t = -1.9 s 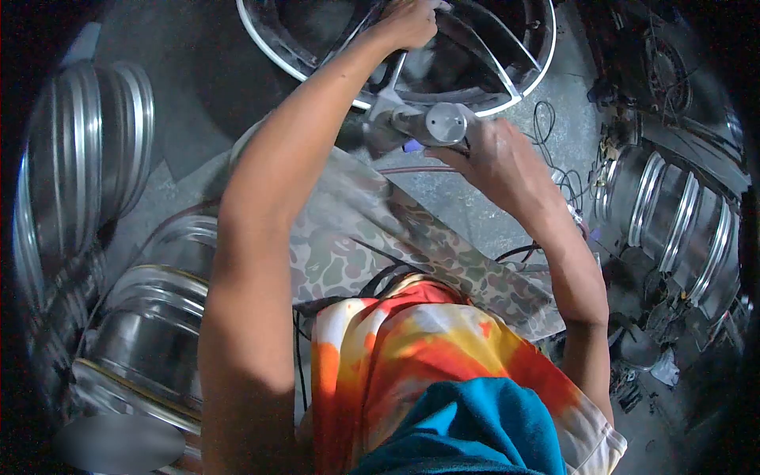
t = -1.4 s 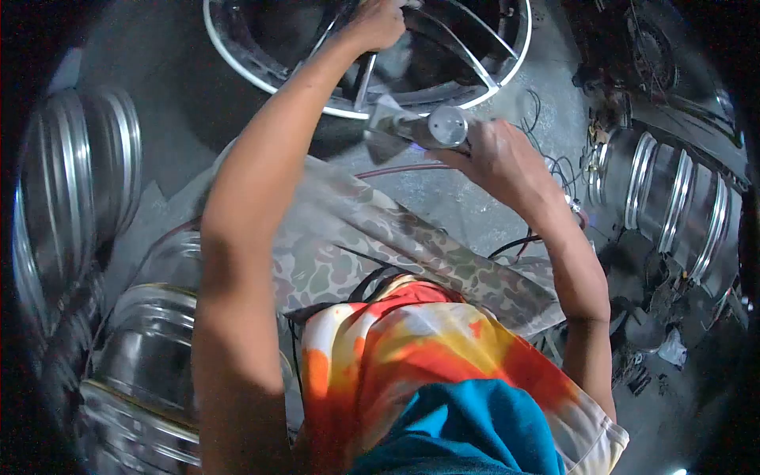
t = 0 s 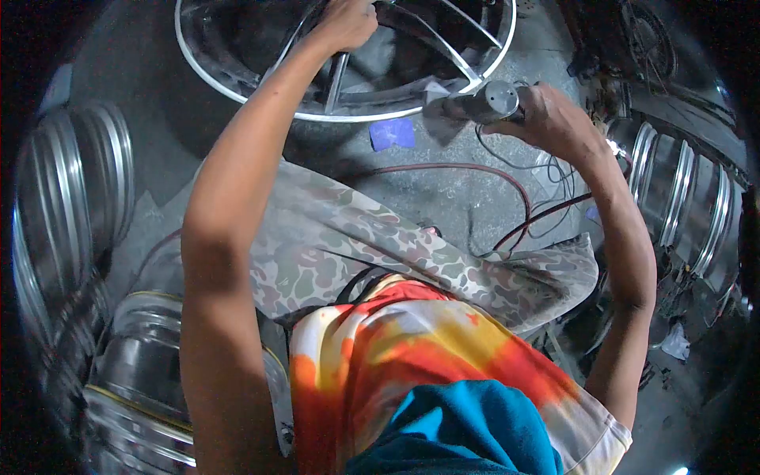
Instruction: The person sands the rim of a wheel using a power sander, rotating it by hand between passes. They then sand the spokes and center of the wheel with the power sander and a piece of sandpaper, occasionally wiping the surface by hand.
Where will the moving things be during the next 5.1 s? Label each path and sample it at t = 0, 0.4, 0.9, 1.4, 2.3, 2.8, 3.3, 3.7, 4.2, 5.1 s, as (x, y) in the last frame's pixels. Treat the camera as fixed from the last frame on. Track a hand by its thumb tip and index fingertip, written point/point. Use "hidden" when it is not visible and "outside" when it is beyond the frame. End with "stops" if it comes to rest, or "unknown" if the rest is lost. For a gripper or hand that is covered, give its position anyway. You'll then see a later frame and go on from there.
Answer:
pneumatic power sander: (484, 104) (465, 110) (545, 128) (524, 132) (481, 127) (489, 130) (489, 126) (492, 127) (484, 129) (479, 137)
left hand: (363, 7)/outside (364, 7)/outside (374, 6)/outside (415, 115)/(436, 85) outside outside outside outside outside outside
right hand: (490, 128)/(515, 112) (469, 136)/(497, 116) (534, 147)/(555, 150) (522, 149)/(533, 134) (476, 152)/(497, 136) (482, 150)/(505, 141) (483, 149)/(505, 139) (487, 153)/(508, 141) (481, 154)/(501, 142) (477, 159)/(498, 148)

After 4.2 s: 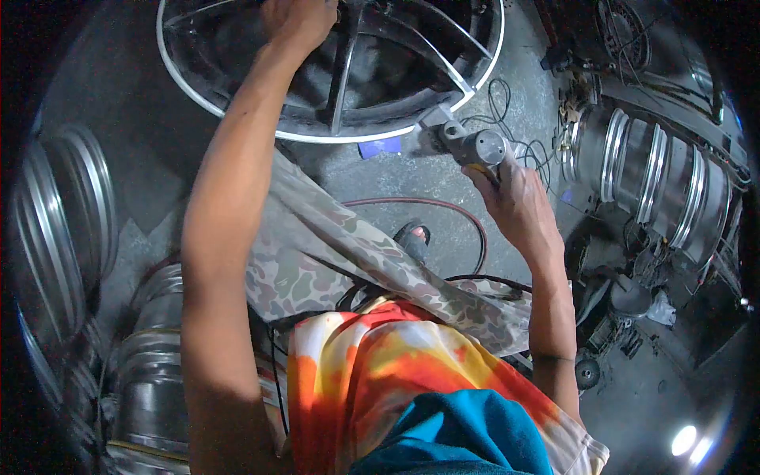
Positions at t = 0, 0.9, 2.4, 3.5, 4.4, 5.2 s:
pneumatic power sander: (475, 145) (470, 150) (421, 162) (529, 148) (563, 139) (571, 150)
left hand: outside outside outside (347, 10)/outside (415, 171)/(421, 129) (497, 55)/(512, 39)
right hand: (473, 169)/(491, 156) (468, 173)/(487, 160) (430, 189)/(447, 157) (523, 164)/(539, 149) (560, 158)/(570, 146) (565, 168)/(577, 156)

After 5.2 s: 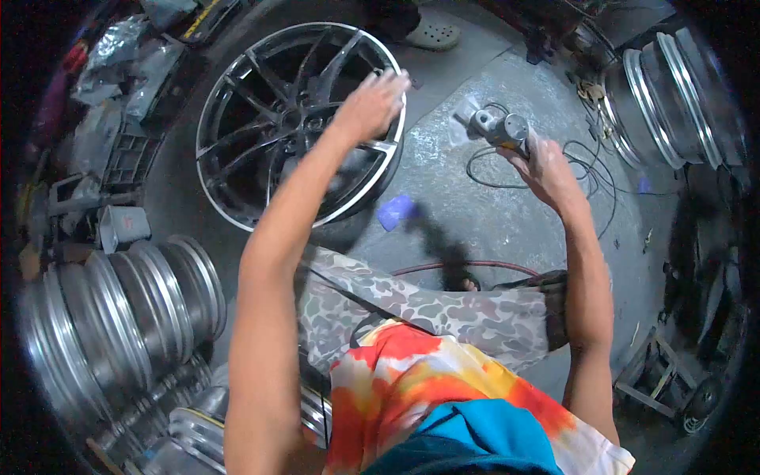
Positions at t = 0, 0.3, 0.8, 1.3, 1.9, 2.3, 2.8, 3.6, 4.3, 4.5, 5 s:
pneumatic power sander: (502, 129) (498, 134) (413, 162) (388, 191) (379, 198) (347, 212) (312, 221) (300, 228) (437, 166) (479, 139) (507, 105)
left hand: (399, 102)/(405, 79) (393, 96)/(400, 72) (257, 161)/(242, 145) (264, 156)/(253, 139) (268, 150)/(257, 135) (262, 150)/(252, 137) (238, 161)/(228, 156) (239, 160)/(231, 151) (239, 165)/(229, 155) (257, 172)/(239, 163) (382, 231)/(342, 199)
right hand: (507, 151)/(518, 130) (502, 154)/(515, 136) (428, 175)/(436, 150) (411, 198)/(409, 180) (404, 195)/(384, 179) (374, 212)/(355, 192) (336, 225)/(320, 197) (324, 230)/(316, 208) (454, 185)/(462, 163) (476, 157)/(490, 134) (506, 124)/(515, 111)

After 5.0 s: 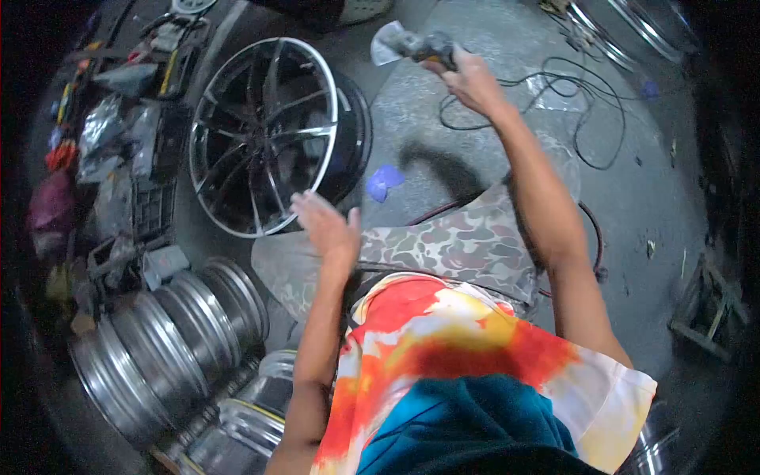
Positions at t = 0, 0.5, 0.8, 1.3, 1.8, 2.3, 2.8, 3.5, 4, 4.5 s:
black and silver spoked wheel: (271, 137) (271, 137) (271, 137) (271, 137) (271, 137) (265, 137) (279, 125) (323, 135) (309, 145) (308, 145)
pneumatic power sander: (422, 47) (411, 71) (408, 108) (417, 134) (420, 125) (399, 135) (399, 135) hidden hidden hidden
left hand: (352, 207)/(306, 191) (368, 163)/(328, 142) (338, 205)/(305, 190) (287, 302)/(292, 307) (230, 254)/(240, 261) (209, 214)/(219, 218) (209, 189)/(223, 192) (303, 230)/(315, 239) (280, 227)/(295, 233) (308, 222)/(328, 233)
right hand: (431, 66)/(441, 49) (428, 84)/(432, 67) (416, 110)/(424, 98) (418, 140)/(425, 127) (414, 114)/(424, 105) (319, 148)/(333, 153) (328, 133)/(347, 138) (364, 63)/(378, 62) (489, 110)/(483, 95) (439, 130)/(449, 117)

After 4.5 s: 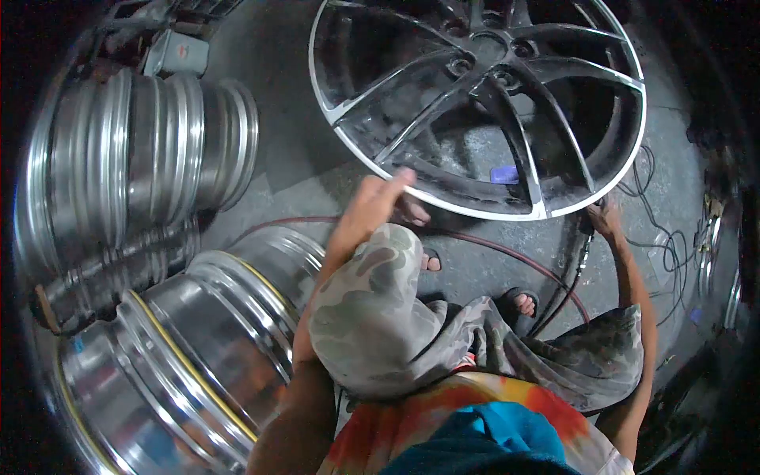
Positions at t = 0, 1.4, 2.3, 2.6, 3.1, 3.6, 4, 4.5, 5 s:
pneumatic power sander: hidden (622, 179) (516, 207) (494, 200) (514, 203) (527, 238) (546, 247) (531, 238) (503, 220)
left hand: (408, 168)/(418, 204) (324, 0)/outside (329, 9)/(324, 20) (327, 9)/(317, 14) (328, 8)/(327, 21) (334, 11)/(317, 15) (403, 171)/(405, 58) (404, 180)/(418, 73) (417, 82)/(388, 65)
right hand: (582, 194)/(593, 190) (629, 234)/(636, 218) (524, 250)/(517, 192) (510, 245)/(504, 189) (524, 246)/(514, 181) (540, 280)/(535, 223) (559, 293)/(574, 249) (535, 284)/(555, 248) (504, 261)/(530, 211)

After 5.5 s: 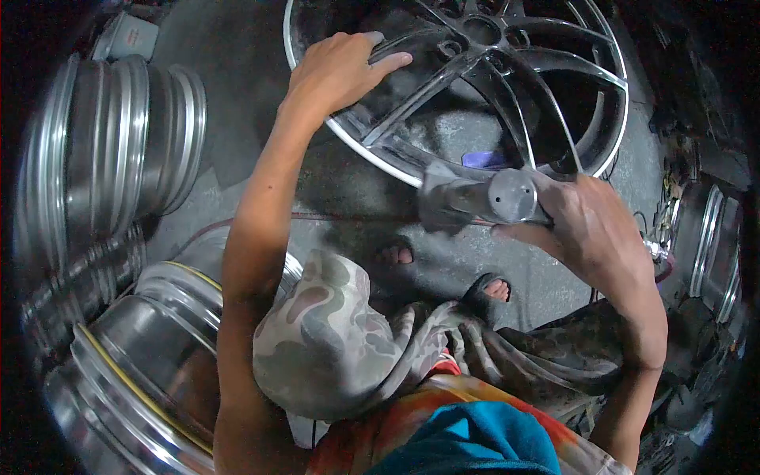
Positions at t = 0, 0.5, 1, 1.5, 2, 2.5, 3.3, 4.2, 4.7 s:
pneumatic power sander: (492, 198) (476, 196) (435, 177) (409, 158) (365, 124) (327, 134) (398, 166) (455, 50) (416, 30)
left hand: (407, 56)/(375, 41) (409, 52)/(375, 44) (402, 40)/(379, 49) (403, 38)/(387, 65) (403, 41)/(386, 70) (404, 41)/(390, 66) (402, 40)/(399, 71) outside outside/(320, 6)
right hand: (515, 233)/(539, 195) (502, 230)/(519, 184) (455, 208)/(487, 182) (440, 194)/(469, 163) (392, 151)/(423, 119) (386, 134)/(391, 116) (431, 187)/(441, 146) (463, 85)/(481, 45) (441, 49)/(431, 8)

